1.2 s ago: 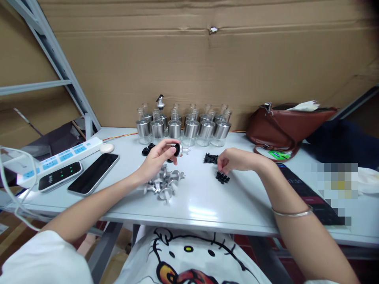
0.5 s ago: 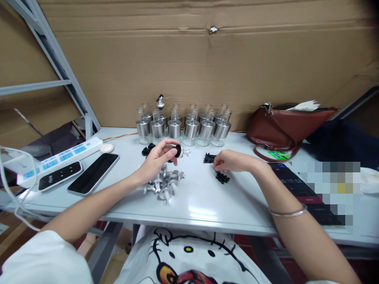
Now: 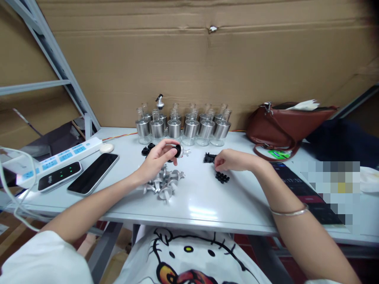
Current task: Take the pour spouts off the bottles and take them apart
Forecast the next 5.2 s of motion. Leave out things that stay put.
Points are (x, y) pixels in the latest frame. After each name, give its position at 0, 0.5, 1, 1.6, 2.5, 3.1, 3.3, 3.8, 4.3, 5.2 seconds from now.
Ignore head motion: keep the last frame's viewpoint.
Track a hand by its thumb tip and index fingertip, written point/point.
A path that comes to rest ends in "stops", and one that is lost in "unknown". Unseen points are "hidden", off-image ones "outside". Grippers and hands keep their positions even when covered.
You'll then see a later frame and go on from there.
black ribbed rubber stopper: (177, 151) (177, 151) (177, 152) (175, 154) (177, 157) (182, 165) (180, 165) (179, 167) (178, 160) (156, 134)
silver pour spout body: (184, 151) (184, 152) (184, 153) (183, 156) (187, 158) (188, 166) (186, 167) (184, 169) (183, 160) (195, 142)
left hand: (179, 149)/(179, 146) (179, 149)/(179, 146) (178, 149)/(179, 147) (178, 149)/(179, 151) (178, 159)/(182, 157) (181, 168)/(182, 162) (181, 167)/(179, 165) (180, 168)/(178, 165) (177, 154)/(175, 163) (155, 136)/(159, 132)
right hand: (219, 170)/(219, 172) (219, 165)/(220, 170) (221, 171)/(222, 175) (201, 149)/(205, 153) (185, 166)/(187, 160) (187, 165)/(190, 177) (186, 168)/(188, 178) (184, 168)/(187, 179) (184, 164)/(186, 166) (201, 143)/(196, 152)

